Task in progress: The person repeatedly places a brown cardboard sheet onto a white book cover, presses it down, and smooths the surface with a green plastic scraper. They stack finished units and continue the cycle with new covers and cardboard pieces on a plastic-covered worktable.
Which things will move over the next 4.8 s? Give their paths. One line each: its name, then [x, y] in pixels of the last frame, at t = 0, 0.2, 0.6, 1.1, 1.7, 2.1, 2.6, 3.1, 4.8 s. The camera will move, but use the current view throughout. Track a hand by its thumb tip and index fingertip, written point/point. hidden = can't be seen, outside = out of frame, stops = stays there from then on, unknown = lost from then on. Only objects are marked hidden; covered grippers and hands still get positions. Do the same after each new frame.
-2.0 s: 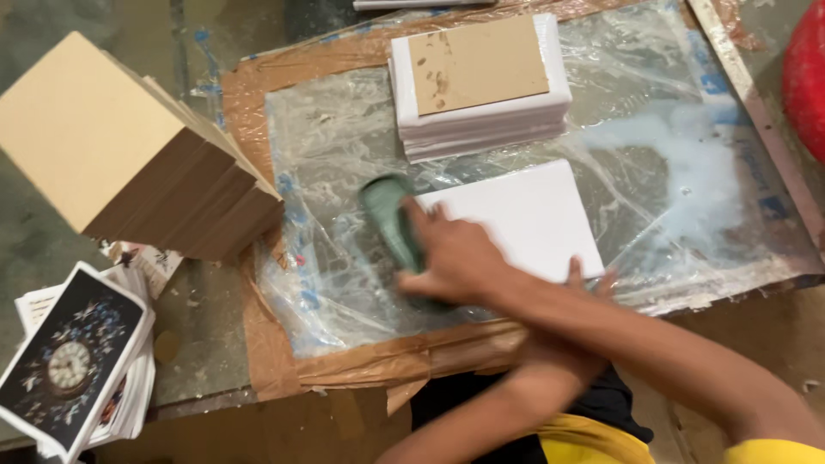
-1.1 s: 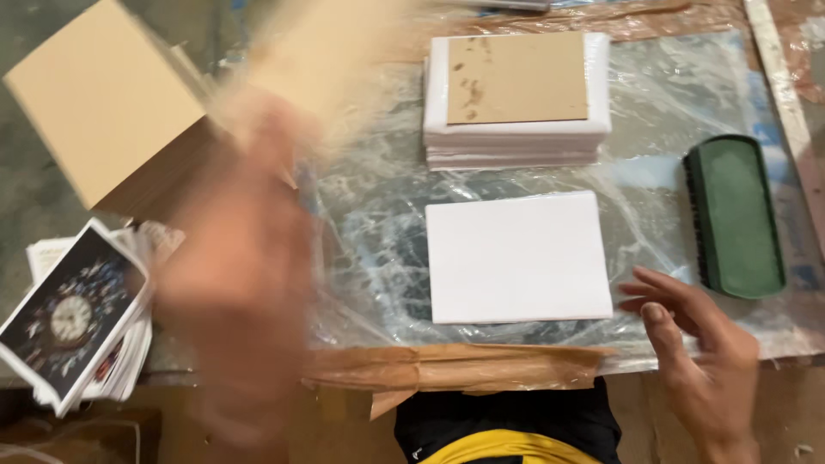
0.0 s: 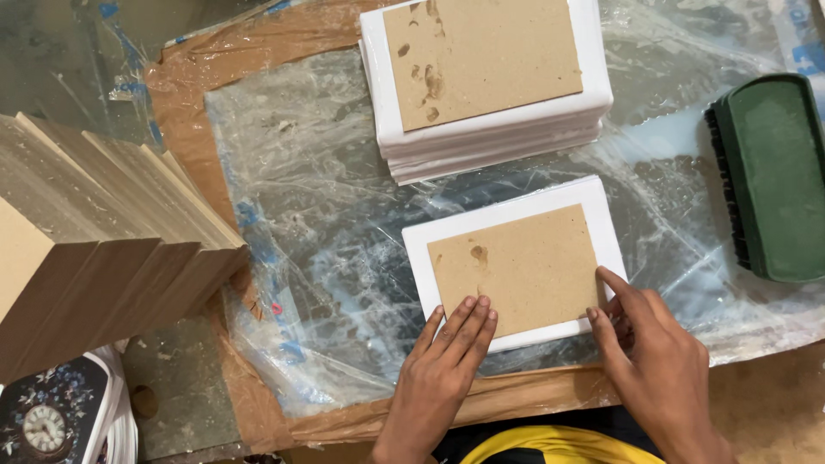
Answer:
green plastic brush: [776, 178] [776, 178] [776, 178] [776, 178] [776, 178] [776, 178] [776, 178] [758, 183] hidden
brown cardboard sheet with small stains: [516, 272] [513, 274] [515, 268] [516, 268] [522, 264] [527, 269] [486, 51] [468, 55] [468, 55]
white paper cover sheet: [516, 268] [516, 268] [516, 268] [516, 268] [522, 252] [526, 260] [493, 50] [471, 60] [471, 60]
left hand: [470, 357]/[494, 311] [455, 348]/[485, 307] [451, 281]/[402, 229] [453, 274]/[400, 231] [423, 250]/[411, 250] [479, 308]/[432, 246] [434, 70]/outside [440, 318]/[417, 232] [29, 148]/[1, 217]
right hand: [594, 317]/[602, 272] [567, 311]/[577, 260] [485, 323]/[477, 269] [483, 322]/[479, 268] [488, 318]/[485, 263] [506, 323]/[510, 274] [715, 360]/[739, 322] [703, 229]/[773, 174] unknown

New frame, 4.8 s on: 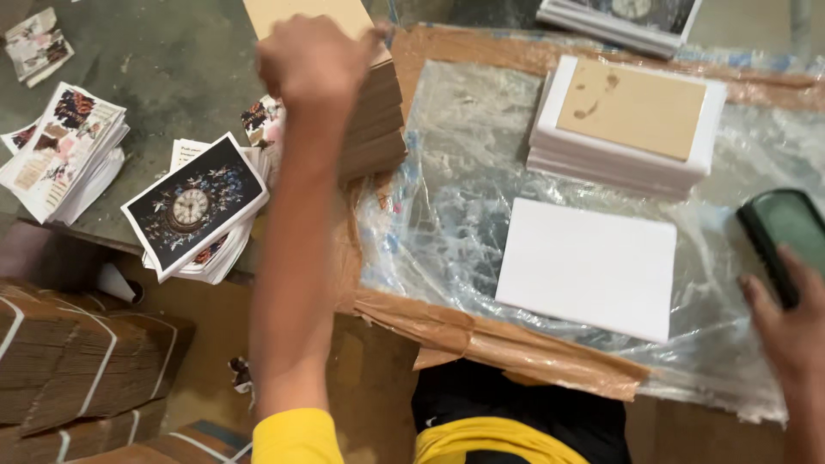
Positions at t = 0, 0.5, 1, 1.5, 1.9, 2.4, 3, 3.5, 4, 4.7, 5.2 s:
brown cardboard sheet with many stains: [309, 19] [312, 44] [315, 22] [342, 60] [320, 56] [337, 43] [390, 9] [476, 106] [434, 71] [361, 8] [460, 123]
plain brown cardboard sheet: hidden hidden [314, 27] [345, 65] [324, 62] [341, 49] [392, 15] [476, 111] hidden hidden outside
tall stack of brown cardboard sheets: [346, 90] [346, 90] [346, 90] [361, 106] [340, 92] [355, 88] [362, 73] stops
left hand: [376, 16]/[314, 49] [406, 56]/[358, 40] [351, 49]/[307, 61] [318, 148]/[333, 156] [309, 143]/[328, 139] [320, 137]/[340, 137] [313, 34]/[287, 24] [507, 127]/[517, 79] [501, 42]/[506, 32] [394, 27]/outside outside

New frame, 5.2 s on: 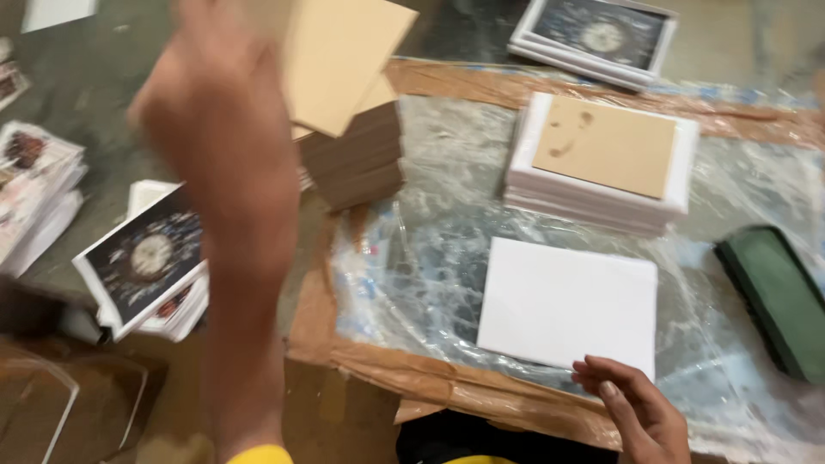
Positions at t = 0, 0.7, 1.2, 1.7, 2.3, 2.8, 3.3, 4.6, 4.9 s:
brown cardboard sheet with many stains: [432, 163] [575, 309] [574, 308] [571, 303] [572, 307] [579, 302] stops
plain brown cardboard sheet: [346, 52] [366, 53] stops
left hand: [269, 63]/[248, 40] [519, 357]/[550, 325] [510, 353]/[548, 325] [513, 351]/[547, 325] [525, 293]/[519, 257] [525, 275]/[504, 235] stops
right hand: [609, 382]/[592, 360] [636, 358]/[644, 322] [650, 380]/[642, 320] [639, 375]/[637, 315] [580, 325]/[593, 292] [559, 326]/[574, 288] stops

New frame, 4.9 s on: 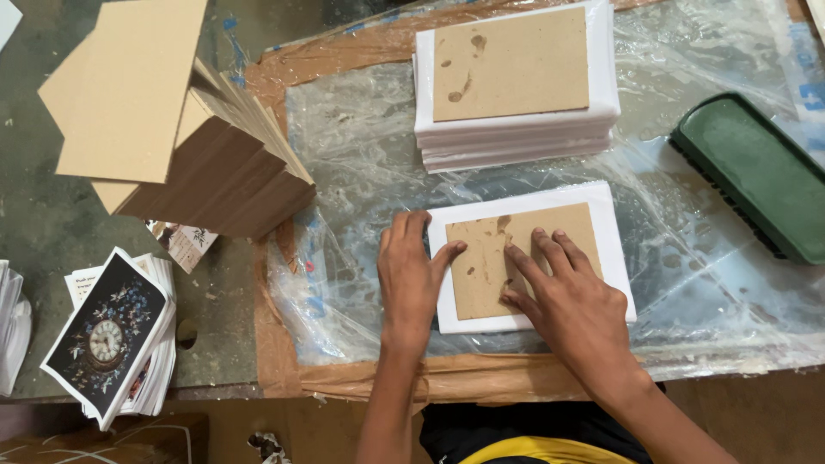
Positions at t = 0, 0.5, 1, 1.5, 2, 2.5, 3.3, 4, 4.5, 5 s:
left hand: [464, 247]/[428, 217] [463, 244]/[428, 217] [462, 245]/[426, 218] [463, 246]/[431, 232] [441, 287]/[418, 265] [438, 331]/[442, 313] [425, 331]/[441, 320] stops

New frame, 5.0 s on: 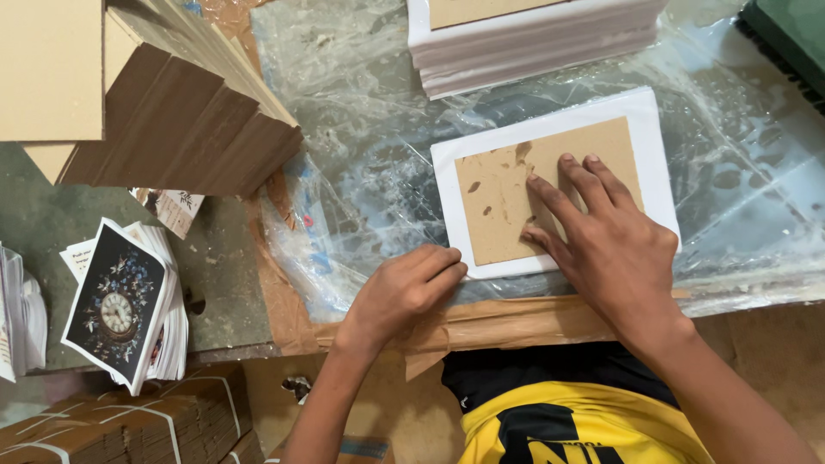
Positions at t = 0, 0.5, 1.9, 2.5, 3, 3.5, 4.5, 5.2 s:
left hand: [446, 280]/[456, 266] [469, 274]/[475, 260] [454, 273]/[465, 256] [440, 284]/[457, 269] [448, 287]/[451, 274] [439, 284]/[453, 270] [445, 275]/[442, 265] [459, 284]/[452, 278]
right hand: [529, 231]/[536, 182] [530, 228]/[536, 177] [531, 233]/[538, 184] [529, 231]/[536, 182] [530, 233]/[537, 184] [530, 232]/[537, 183] [479, 280]/[487, 267] [480, 282]/[484, 269]

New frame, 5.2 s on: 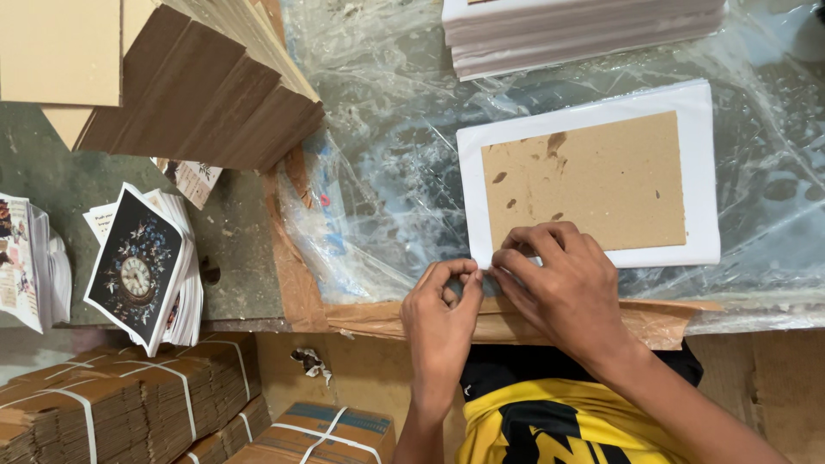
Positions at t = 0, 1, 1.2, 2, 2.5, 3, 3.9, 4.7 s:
right hand: [500, 275]/[506, 261] [492, 269]/[497, 255] [495, 265]/[500, 252] [501, 257]/[510, 247] [500, 269]/[497, 254] [491, 276]/[491, 260] stops

